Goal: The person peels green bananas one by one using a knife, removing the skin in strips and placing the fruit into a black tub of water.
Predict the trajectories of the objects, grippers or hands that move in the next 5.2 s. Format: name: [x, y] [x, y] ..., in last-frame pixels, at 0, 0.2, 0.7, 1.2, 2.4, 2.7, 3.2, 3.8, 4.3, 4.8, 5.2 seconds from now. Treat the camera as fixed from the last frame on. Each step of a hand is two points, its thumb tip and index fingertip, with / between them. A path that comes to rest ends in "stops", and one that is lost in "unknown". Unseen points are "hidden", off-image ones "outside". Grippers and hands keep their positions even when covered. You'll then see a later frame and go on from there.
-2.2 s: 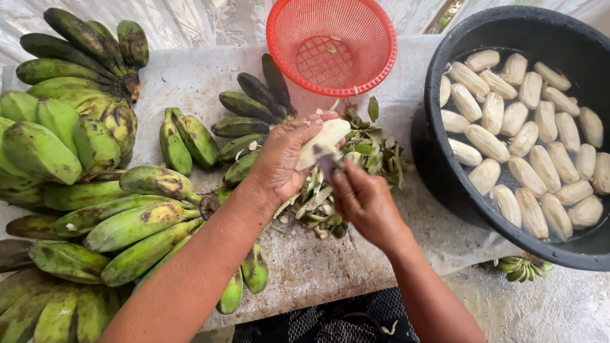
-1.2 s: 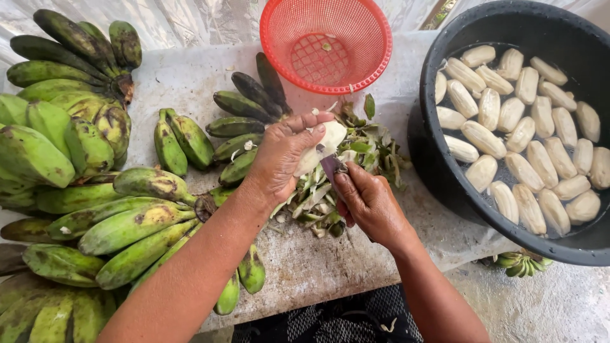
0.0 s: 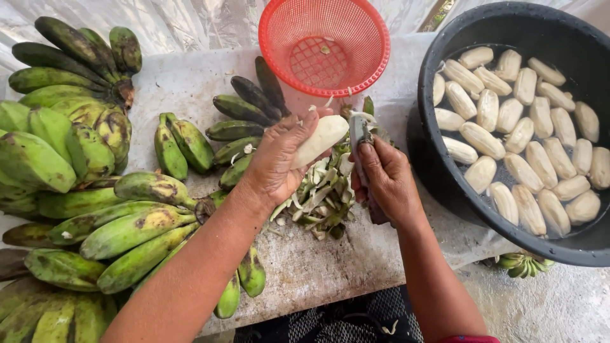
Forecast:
small knife: [362, 152] [362, 153] [364, 145] [363, 143] [357, 138] [313, 171] [330, 158] [365, 137] [351, 145] [334, 156] [358, 129]
left hand: [312, 116]/[329, 115] [314, 119]/[329, 116] [319, 123]/[336, 121] [313, 120]/[333, 120] [308, 114]/[333, 118] [301, 110]/[326, 108] [300, 113]/[322, 107] [308, 115]/[333, 122] stops
right hand: [366, 145]/[356, 161] [362, 148]/[351, 161] [366, 143]/[358, 158] [367, 140]/[361, 157] [358, 142]/[353, 158] [318, 178]/[322, 177] [333, 169]/[342, 177] [363, 144]/[360, 161] [350, 154]/[351, 171] [333, 165]/[332, 171] [356, 140]/[359, 158]

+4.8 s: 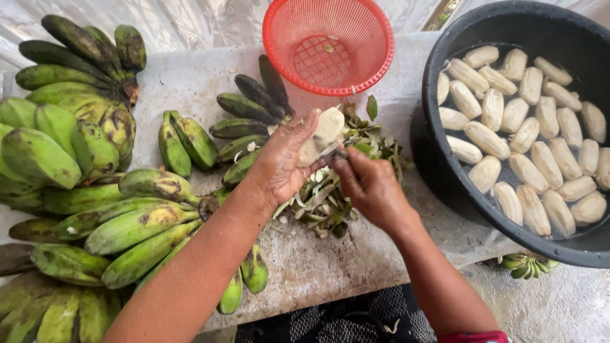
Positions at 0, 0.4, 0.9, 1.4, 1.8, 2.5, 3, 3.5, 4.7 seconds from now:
small knife: [336, 154] [361, 128] [348, 144] [330, 171] [327, 161] [347, 144] [365, 140] [318, 174] [335, 179]
left hand: [309, 114]/[330, 118] [312, 118]/[331, 123] [307, 114]/[328, 114] [303, 109]/[323, 108] [305, 112]/[327, 112] [310, 117]/[327, 114] [319, 118]/[339, 124] [313, 117]/[333, 123] [308, 122]/[328, 119]
right hand: [336, 164]/[335, 169] [360, 139]/[362, 157] [349, 154]/[338, 161] [332, 175]/[333, 184] [326, 169]/[328, 171] [347, 151]/[345, 163] [363, 147]/[359, 164] [325, 178]/[330, 180] [328, 196]/[358, 148]

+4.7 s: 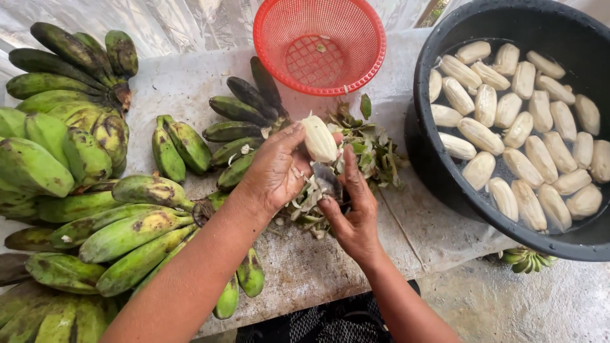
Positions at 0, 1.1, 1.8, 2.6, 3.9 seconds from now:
peeled banana: [319, 139] [337, 153] [332, 160] [336, 159] hidden
small knife: [327, 181] [376, 186] [356, 180] [374, 197] [386, 196]
left hand: [300, 124]/[320, 121] [346, 168]/[351, 135] [340, 184]/[340, 136] [348, 171]/[334, 125] [258, 134]/[261, 132]
right hand: [321, 198]/[349, 150] [383, 170]/[371, 132] [360, 199]/[357, 149] [393, 165]/[359, 146] [394, 168]/[363, 146]

